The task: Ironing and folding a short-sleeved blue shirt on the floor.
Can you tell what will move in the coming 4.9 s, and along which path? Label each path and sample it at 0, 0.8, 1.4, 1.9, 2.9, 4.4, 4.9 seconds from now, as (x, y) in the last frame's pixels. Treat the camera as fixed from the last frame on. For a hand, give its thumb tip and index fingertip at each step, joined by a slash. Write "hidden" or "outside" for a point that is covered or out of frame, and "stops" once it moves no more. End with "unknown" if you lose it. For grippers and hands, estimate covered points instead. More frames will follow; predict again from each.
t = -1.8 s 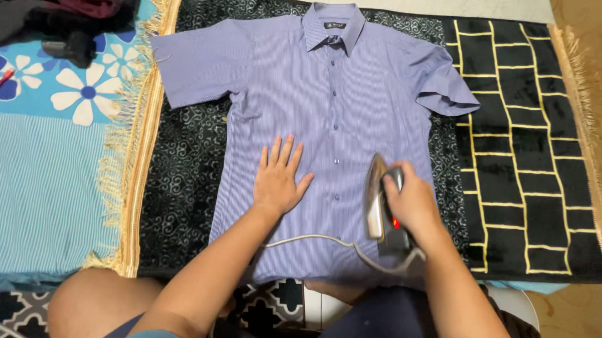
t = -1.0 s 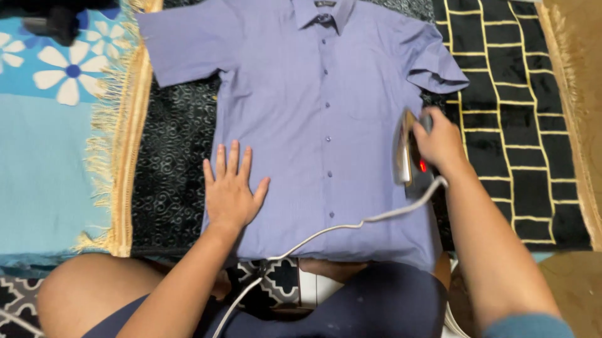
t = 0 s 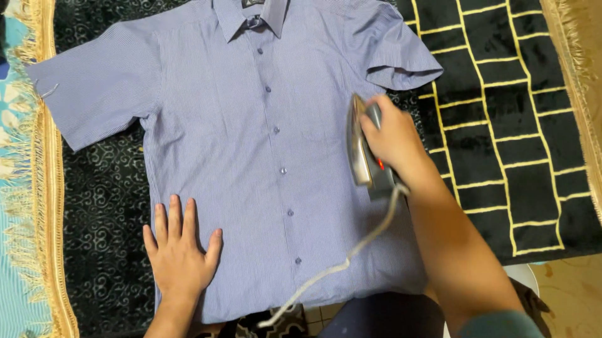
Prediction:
blue short-sleeved shirt: (279, 155) (279, 155) (279, 155) (279, 155) (279, 155) (235, 185) hidden
gray corded clothes iron: (369, 150) (337, 201) (229, 137) (217, 196) (248, 143) (428, 169) (436, 173)
left hand: (218, 231)/(188, 201) (235, 204)/(212, 172) (203, 243)/(194, 215) (163, 227)/(155, 222) (161, 231)/(159, 234) (349, 67)/(362, 57) unknown
right hand: (361, 117)/(370, 105) (325, 171)/(328, 154) (204, 111)/(205, 93) (197, 167)/(202, 150) (231, 107)/(236, 97) (430, 160)/(441, 141) (437, 166)/(447, 146)

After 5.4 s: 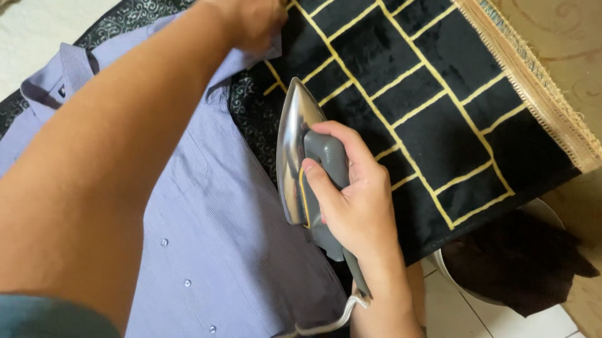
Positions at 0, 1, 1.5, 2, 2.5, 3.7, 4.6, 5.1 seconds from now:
gray corded clothes iron: (311, 167) (307, 184) (193, 118) (264, 49) (314, 29) (365, 107) (201, 53) (212, 146)
right hand: (304, 166)/(313, 131) (303, 168)/(320, 134) (162, 96)/(158, 74) (227, 11)/outside outside (343, 42)/(361, 79) (174, 20)/(184, 24) (166, 100)/(196, 122)

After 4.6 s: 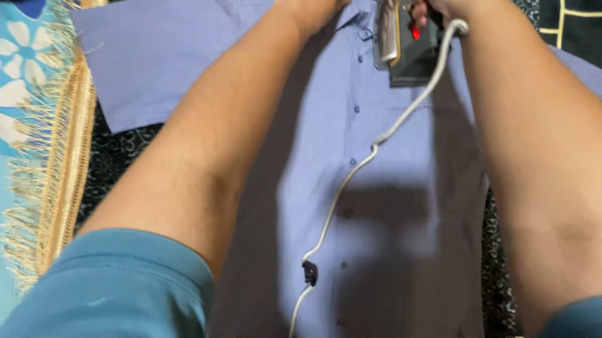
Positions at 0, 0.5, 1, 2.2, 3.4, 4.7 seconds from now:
gray corded clothes iron: (406, 33) (413, 123) (440, 299) (258, 177) (248, 228) outside
right hand: outside/(425, 2) (426, 56)/(423, 92) (461, 224)/(452, 250) (286, 84)/(293, 113) (285, 142)/(291, 168) (155, 195)/(162, 208)

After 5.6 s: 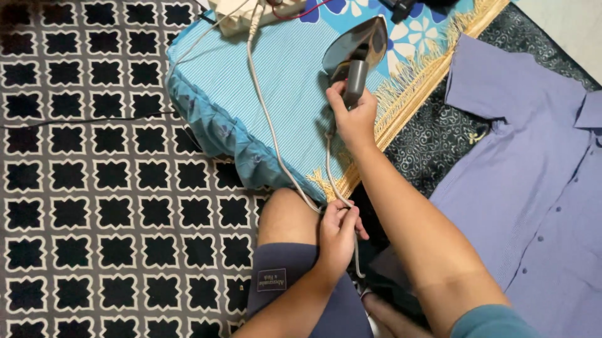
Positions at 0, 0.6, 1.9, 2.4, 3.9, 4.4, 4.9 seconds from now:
blue short-sleeved shirt: (546, 202) (546, 202) (552, 243) (524, 324) (575, 313) outside outside
gray corded clothes iron: (355, 61) (365, 61) (409, 89) stops
left hand: (355, 209)/(354, 204) (355, 212)/(343, 196) (442, 202)/(428, 196) outside outside unknown
right hand: (330, 91)/(335, 93) (345, 95)/(363, 83) outside outside unknown

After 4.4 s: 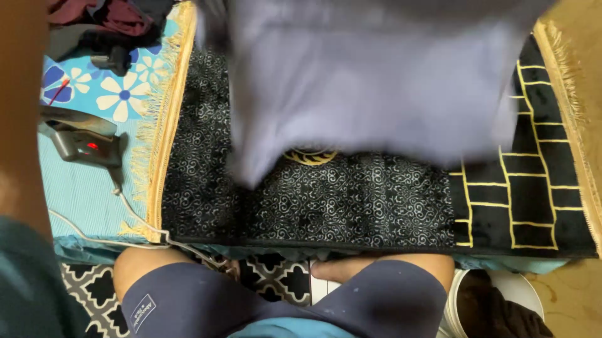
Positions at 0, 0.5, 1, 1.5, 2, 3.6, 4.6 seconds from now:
blue short-sleeved shirt: (393, 108) (535, 5) (338, 138) (347, 138) (357, 174) (336, 158) (352, 179)

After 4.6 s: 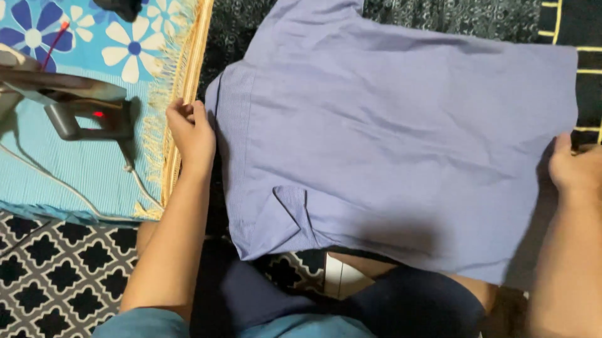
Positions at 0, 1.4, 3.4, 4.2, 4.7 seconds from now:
blue short-sleeved shirt: (395, 150) (409, 138) stops
gray corded clothes iron: (77, 105) (77, 105) hidden (317, 85) (299, 63)
left hand: (201, 108)/(191, 107) (122, 132)/(81, 128) (274, 249)/(268, 225) (211, 92)/(213, 97) (213, 99)/(216, 100)
right hand: (558, 142)/(591, 146) (422, 183)/(437, 175) unknown

